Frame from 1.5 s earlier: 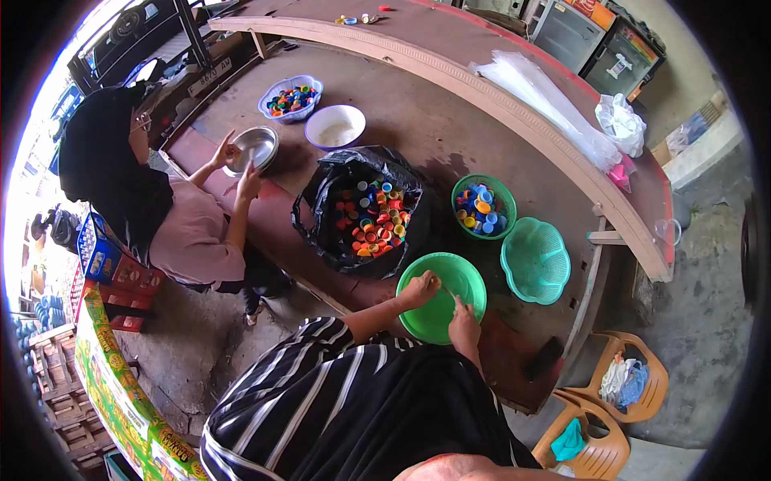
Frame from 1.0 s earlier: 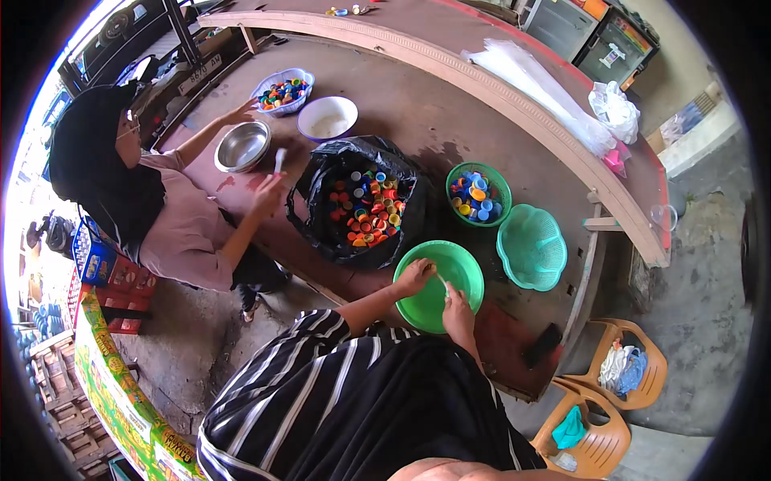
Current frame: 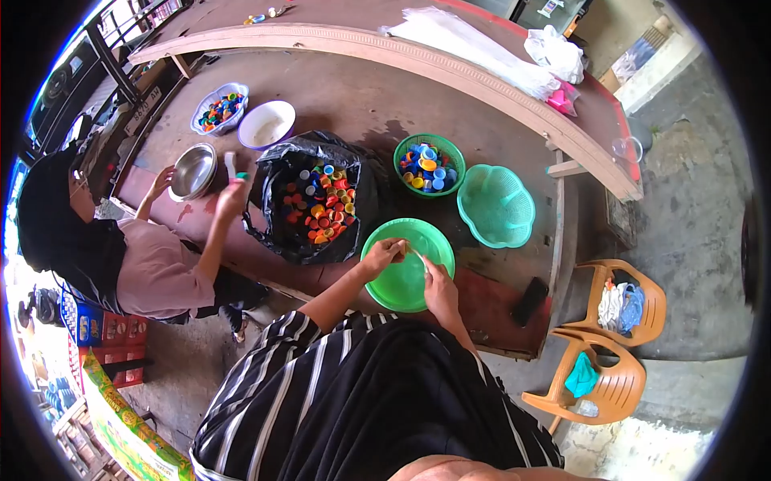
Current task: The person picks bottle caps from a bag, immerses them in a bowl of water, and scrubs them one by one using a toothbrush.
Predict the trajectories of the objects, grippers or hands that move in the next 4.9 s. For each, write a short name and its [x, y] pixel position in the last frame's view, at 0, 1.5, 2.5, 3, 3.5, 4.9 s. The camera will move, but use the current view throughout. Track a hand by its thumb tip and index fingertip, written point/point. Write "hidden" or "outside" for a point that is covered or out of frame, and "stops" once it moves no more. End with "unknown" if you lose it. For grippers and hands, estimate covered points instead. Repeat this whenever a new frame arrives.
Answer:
white toothbrush: [420, 256] [411, 262] [420, 255] [419, 256] [416, 267] [437, 260]
left hand: [401, 242]/[407, 245] [398, 258]/[393, 252] [398, 249]/[398, 248] [390, 248]/[394, 247] [397, 255]/[396, 253] [310, 218]/[307, 211]
right hand: [425, 277]/[422, 261] [421, 276]/[419, 259] [427, 273]/[426, 254] [427, 277]/[425, 256] [425, 285]/[421, 268] [449, 279]/[446, 261]

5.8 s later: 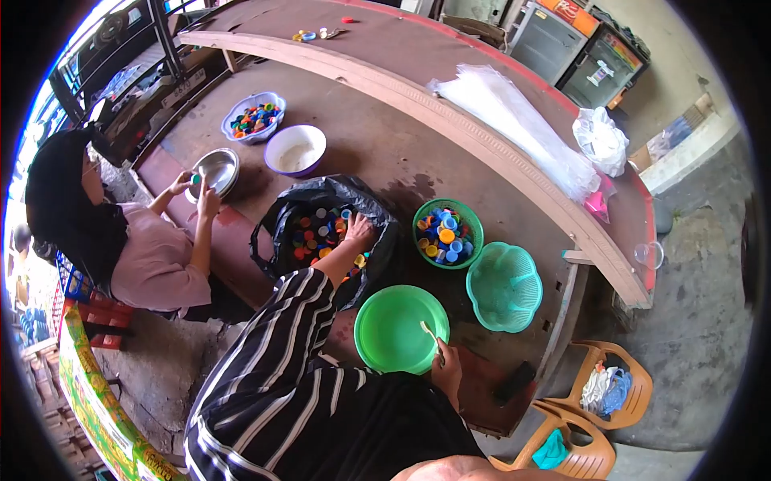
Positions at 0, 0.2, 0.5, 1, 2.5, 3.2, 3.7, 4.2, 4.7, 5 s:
white toothbrush: [432, 335] [432, 335] [432, 336] [453, 397] [416, 326] [412, 332] [415, 329] [408, 330] [407, 328] [402, 331]
yellow bottle cap: hidden hidden hidden hidden [340, 258] [396, 321] [392, 325] [393, 316] [392, 316] [388, 313]
left hand: [368, 237]/[367, 230] [363, 236]/[365, 228] [360, 247]/[358, 225] [345, 257]/[341, 230] [335, 257]/[338, 248] [395, 326]/[399, 313] [398, 330]/[397, 317] [397, 311]/[394, 311] [394, 312]/[394, 310] [385, 303]/[393, 307]
right hand: [438, 356]/[441, 340] [438, 356]/[441, 341] [438, 356]/[441, 342] [446, 407]/[455, 394] [422, 348]/[424, 326] [416, 356]/[420, 334] [419, 353]/[421, 331] [414, 351]/[417, 331] [412, 346]/[413, 328] [408, 350]/[408, 330]

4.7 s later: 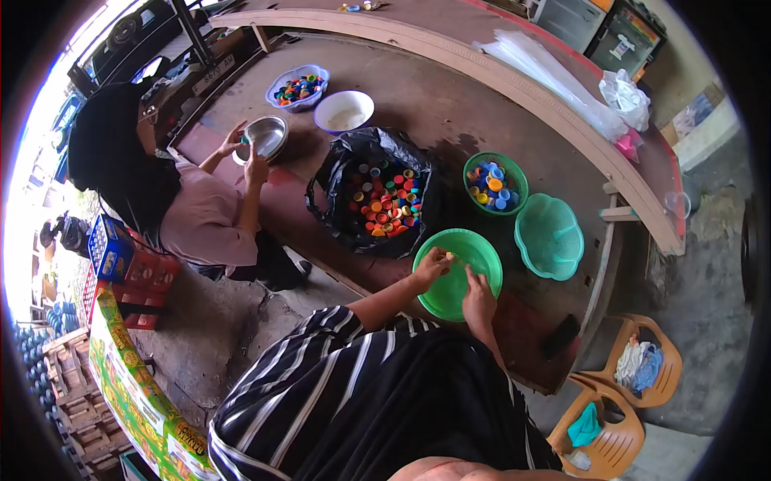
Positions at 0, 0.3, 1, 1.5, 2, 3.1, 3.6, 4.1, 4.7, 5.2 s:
left hand: [450, 254]/[450, 254] [442, 245]/[448, 251] [441, 239]/[450, 248] [441, 240]/[448, 248] [439, 247]/[446, 253] [450, 265]/[447, 257] [447, 263]/[444, 255] [449, 263]/[447, 252] [449, 271]/[445, 255] [448, 265]/[445, 257]

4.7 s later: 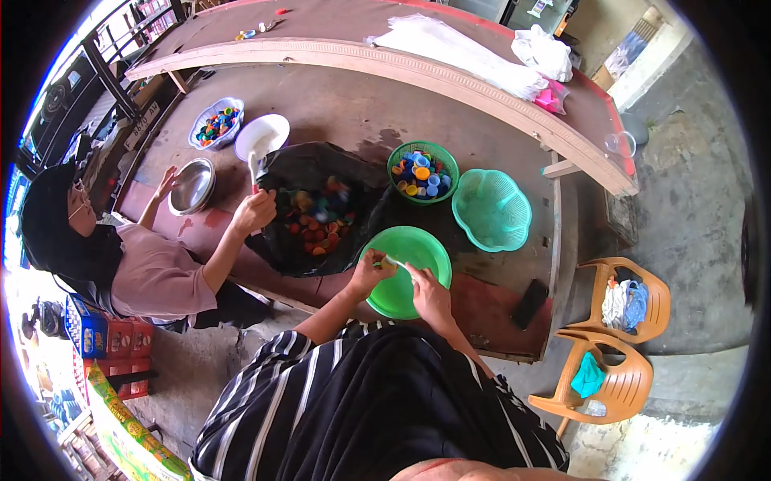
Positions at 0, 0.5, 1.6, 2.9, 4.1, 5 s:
left hand: [393, 272]/[385, 256] [391, 266]/[386, 259] [383, 252]/[392, 254] [382, 252]/[390, 253] [398, 273]/[395, 261] [394, 274]/[393, 263]

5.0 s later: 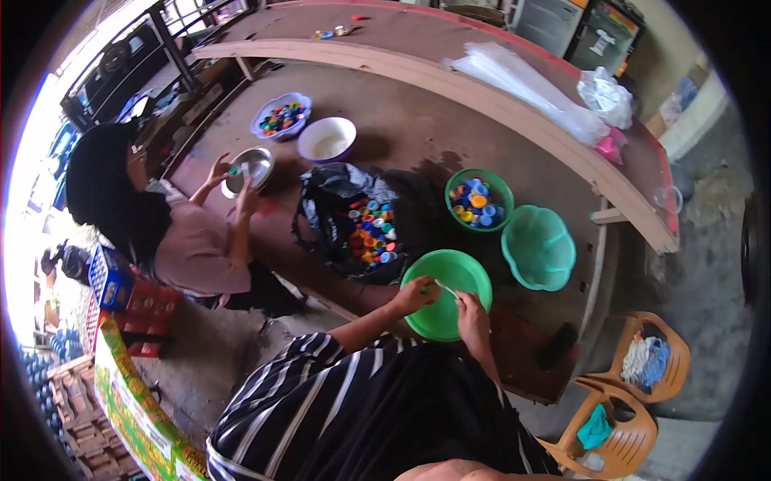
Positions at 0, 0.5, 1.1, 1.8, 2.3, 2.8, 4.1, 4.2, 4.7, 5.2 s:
white toothbrush: [449, 290] [473, 302] [472, 298] [472, 316] [458, 300] [455, 296] [445, 295] [449, 299] stops
yellow bottle cap: [430, 287] [479, 199] hidden hidden hidden hidden hidden hidden hidden hidden
green bottle cap: hidden hidden hidden hidden hidden hidden [414, 267] [431, 286] stops
left hand: [436, 295]/[437, 284] [488, 207]/[481, 188] [389, 261]/[392, 255] [422, 237]/[427, 221] [360, 260]/[359, 251] [367, 233]/[371, 220] [424, 266]/[420, 256] [434, 292]/[435, 281] [439, 299]/[435, 276] [437, 299]/[432, 279]
right hand: [459, 302]/[459, 293] [480, 315]/[481, 306] [480, 309]/[480, 301] [480, 327]/[479, 319] [468, 313]/[468, 304] [463, 316]/[464, 301] [450, 312]/[449, 295] [454, 313]/[453, 297] stops

